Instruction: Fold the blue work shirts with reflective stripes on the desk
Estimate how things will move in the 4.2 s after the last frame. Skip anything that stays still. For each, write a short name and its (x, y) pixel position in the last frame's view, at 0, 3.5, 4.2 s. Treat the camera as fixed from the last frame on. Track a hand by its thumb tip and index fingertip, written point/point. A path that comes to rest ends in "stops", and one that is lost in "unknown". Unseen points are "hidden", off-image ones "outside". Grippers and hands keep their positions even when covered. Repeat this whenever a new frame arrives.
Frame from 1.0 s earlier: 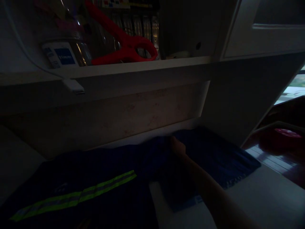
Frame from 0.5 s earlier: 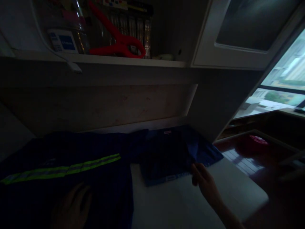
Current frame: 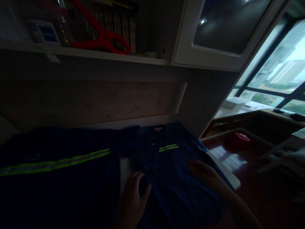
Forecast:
left hand: (147, 184)/(143, 174) (137, 181)/(138, 176) (141, 195)/(141, 197)
right hand: (191, 169)/(188, 165) (200, 168)/(197, 167) (199, 162)/(197, 171)

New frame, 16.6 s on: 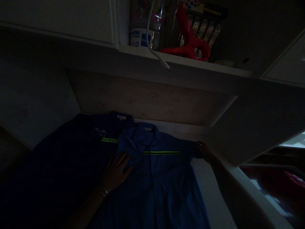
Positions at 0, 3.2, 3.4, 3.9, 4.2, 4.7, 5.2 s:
lighter blue work shirt with reflective stripe: (152, 184) outside (153, 198) (155, 186) (152, 181) (167, 180) (183, 164)
left hand: (131, 167)/(131, 157) (71, 214)/(87, 195) (109, 159)/(103, 152) (123, 155)/(122, 156) (120, 145)/(120, 147) (148, 165)/(149, 156) (171, 145)/(168, 138)

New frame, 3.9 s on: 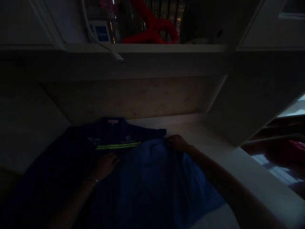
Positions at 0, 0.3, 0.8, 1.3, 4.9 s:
lighter blue work shirt with reflective stripe: (155, 184) (151, 178) (169, 174) (187, 152) (207, 141)
navy work shirt with thin reflective stripe: (81, 165) (81, 165) (81, 165) (81, 165) (148, 188)
left hand: (120, 160)/(119, 161) (115, 150)/(116, 152) (144, 165)/(145, 155) (168, 140)/(165, 133) (108, 161)/(107, 155)
right hand: (168, 144)/(167, 143) (172, 134)/(173, 136) (176, 156)/(174, 149) (197, 136)/(196, 132) (179, 142)/(177, 136)

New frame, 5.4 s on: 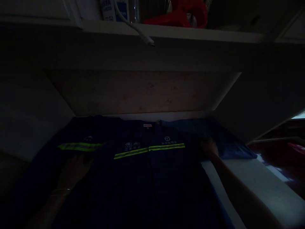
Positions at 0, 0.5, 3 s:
navy work shirt with thin reflective stripe: (150, 178) (151, 190) (178, 222)
right hand: (200, 139)/(204, 139) (197, 138)/(197, 137) (256, 201)/(241, 189)

